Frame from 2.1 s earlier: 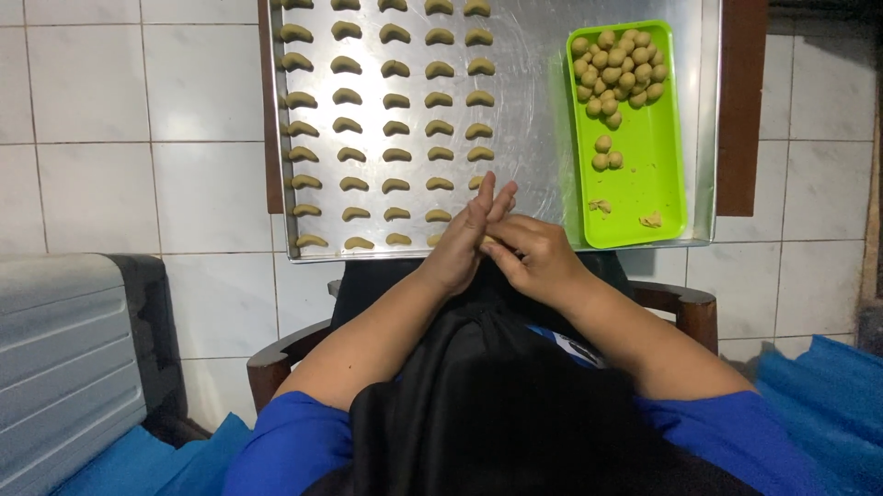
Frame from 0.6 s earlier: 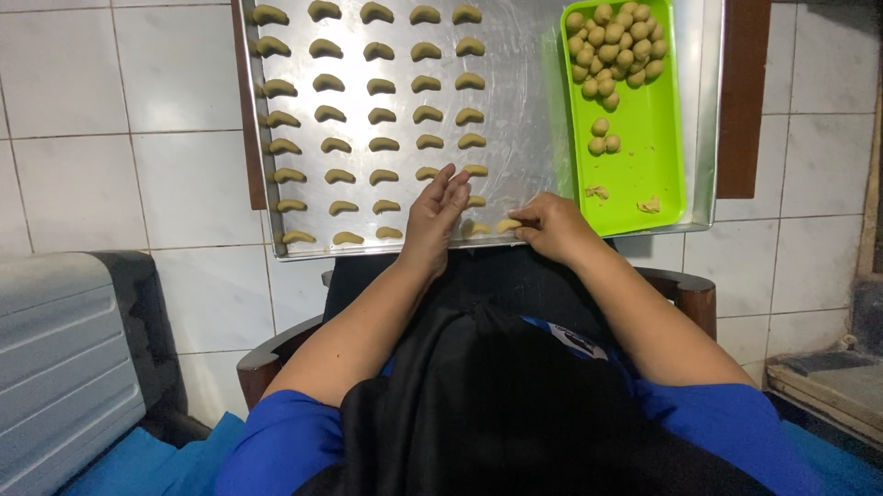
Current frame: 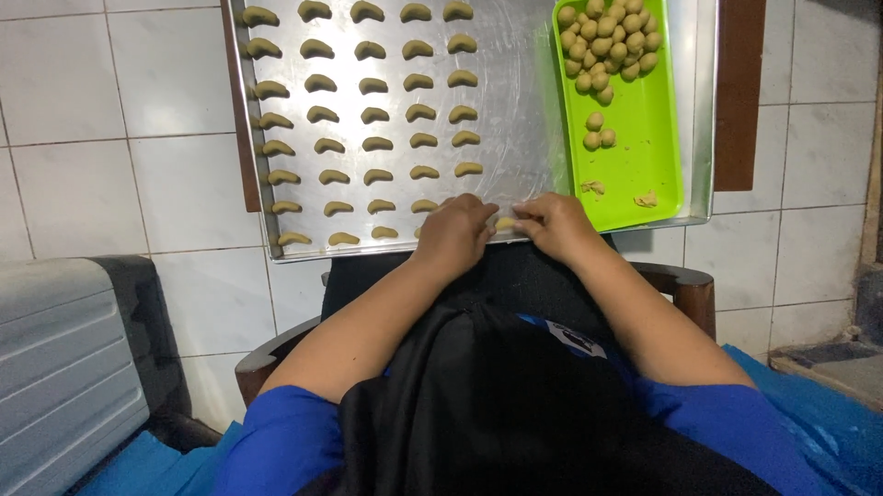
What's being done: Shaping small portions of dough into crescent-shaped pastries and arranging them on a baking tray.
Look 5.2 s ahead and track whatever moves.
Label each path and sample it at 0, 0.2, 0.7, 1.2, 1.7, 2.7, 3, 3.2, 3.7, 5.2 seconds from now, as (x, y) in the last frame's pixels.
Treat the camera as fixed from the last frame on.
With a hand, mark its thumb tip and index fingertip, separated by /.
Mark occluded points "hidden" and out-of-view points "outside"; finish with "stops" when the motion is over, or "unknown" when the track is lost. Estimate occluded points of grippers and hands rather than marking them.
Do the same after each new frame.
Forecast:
left hand: (489, 228)/(495, 208) (484, 227)/(487, 220) (493, 223)/(487, 222) (491, 245)/(485, 237) (478, 243)/(474, 242) (477, 242)/(472, 244) (471, 243)/(468, 245) (468, 243)/(467, 245) (469, 244)/(470, 246) (456, 178)/(544, 171)
right hand: (518, 223)/(514, 210) (522, 226)/(518, 218) (517, 226)/(514, 221) (519, 250)/(518, 235) (519, 238)/(509, 239) (521, 241)/(504, 242) (524, 242)/(508, 242) (524, 241)/(509, 242) (525, 239)/(514, 245) (483, 338)/(460, 245)

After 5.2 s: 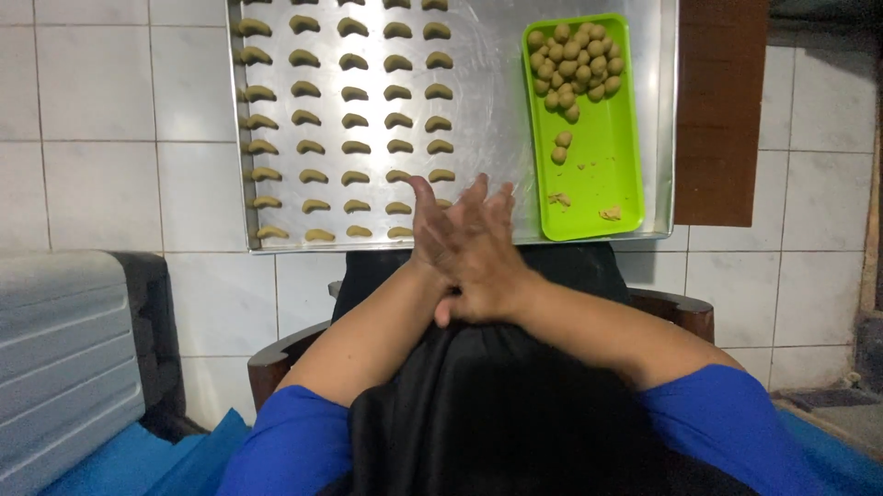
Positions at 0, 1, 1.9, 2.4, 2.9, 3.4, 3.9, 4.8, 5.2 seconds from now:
left hand: (416, 175)/(498, 172) (428, 198)/(510, 192) (428, 178)/(526, 181) (442, 188)/(541, 201) (428, 193)/(513, 183) (447, 199)/(537, 201) (432, 190)/(531, 204) (386, 205)/(494, 196) (415, 205)/(516, 231)
right hand: (433, 326)/(412, 234) (476, 201)/(510, 153) (447, 281)/(472, 203) (454, 213)/(501, 162) (443, 308)/(459, 218) (459, 238)/(513, 150) (421, 333)/(427, 237) (438, 241)/(484, 160) (431, 243)/(490, 167)

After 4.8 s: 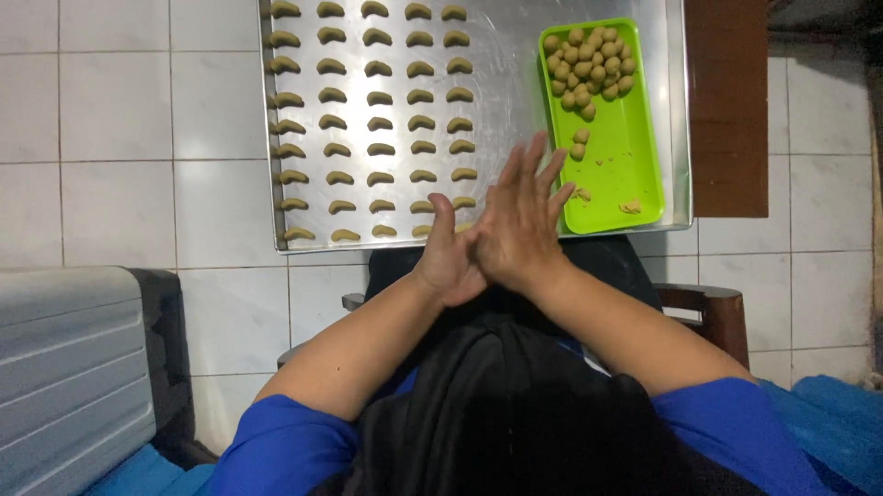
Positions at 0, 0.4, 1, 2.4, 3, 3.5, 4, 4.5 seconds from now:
left hand: (421, 193)/(521, 185) (446, 195)/(545, 218) (444, 196)/(500, 178) (445, 199)/(534, 218) (433, 197)/(535, 205) (430, 203)/(517, 194) (422, 194)/(496, 172) (420, 205)/(491, 172)
right hand: (470, 230)/(512, 149) (461, 234)/(519, 156) (451, 299)/(469, 210) (428, 338)/(443, 234) (472, 235)/(517, 151) (424, 311)/(464, 200) (440, 302)/(472, 206) (456, 225)/(504, 155)

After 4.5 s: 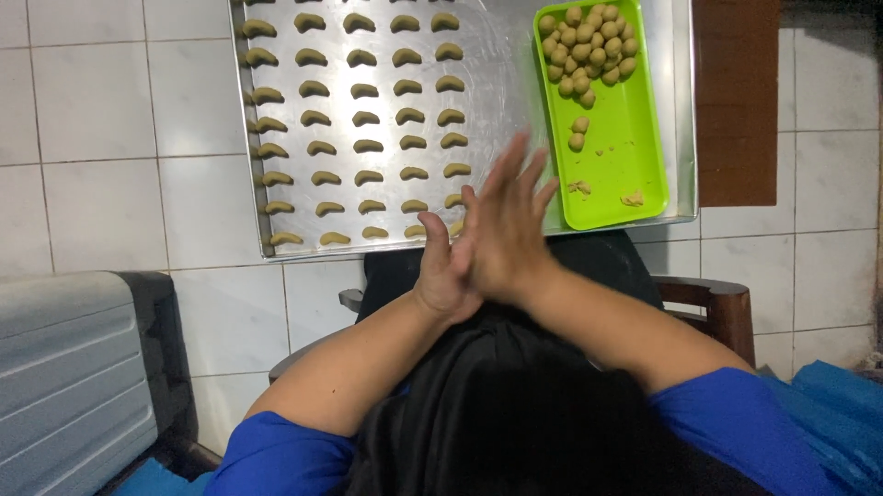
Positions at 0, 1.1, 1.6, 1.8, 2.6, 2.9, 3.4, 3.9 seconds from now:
small dough piece: hidden (462, 252) (478, 243) (488, 236) (472, 246) (471, 242) hidden hidden
left hand: (410, 213)/(486, 171) (393, 198)/(485, 175) (445, 189)/(466, 171) (469, 206)/(475, 179) (451, 203)/(486, 186) (424, 194)/(515, 189) (417, 345)/(432, 195) (411, 206)/(506, 199)
right hand: (450, 229)/(499, 153) (476, 249)/(487, 194) (475, 252)/(470, 230) (482, 237)/(478, 230) (470, 248)/(460, 249) (474, 253)/(473, 200) (448, 301)/(456, 185) (438, 258)/(467, 173)

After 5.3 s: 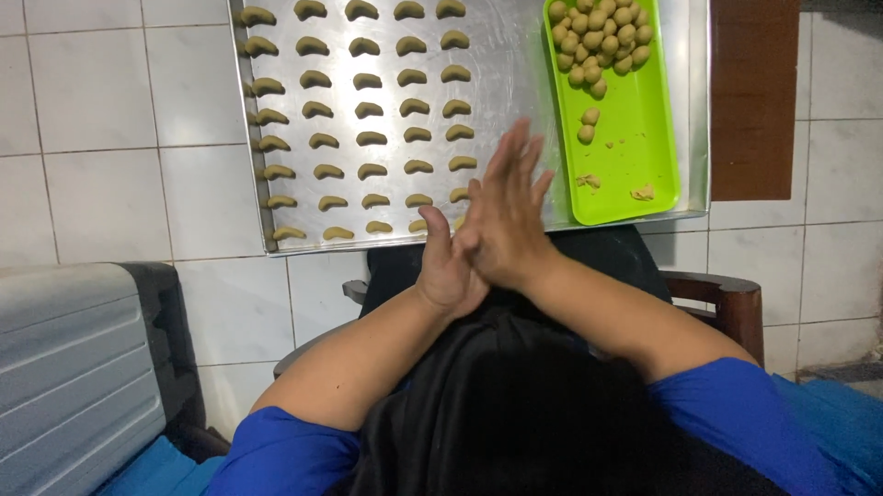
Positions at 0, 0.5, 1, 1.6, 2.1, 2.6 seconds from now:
small dough piece: hidden hidden (467, 243) (482, 238) (482, 237) (507, 194)
left hand: (410, 201)/(498, 165) (408, 198)/(509, 179) (399, 191)/(485, 178) (465, 190)/(486, 186) (462, 195)/(480, 186) (442, 181)/(453, 175)
right hand: (455, 239)/(506, 136) (435, 320)/(462, 190) (471, 263)/(478, 218) (478, 252)/(475, 225) (477, 241)/(467, 223) (511, 197)/(510, 183)

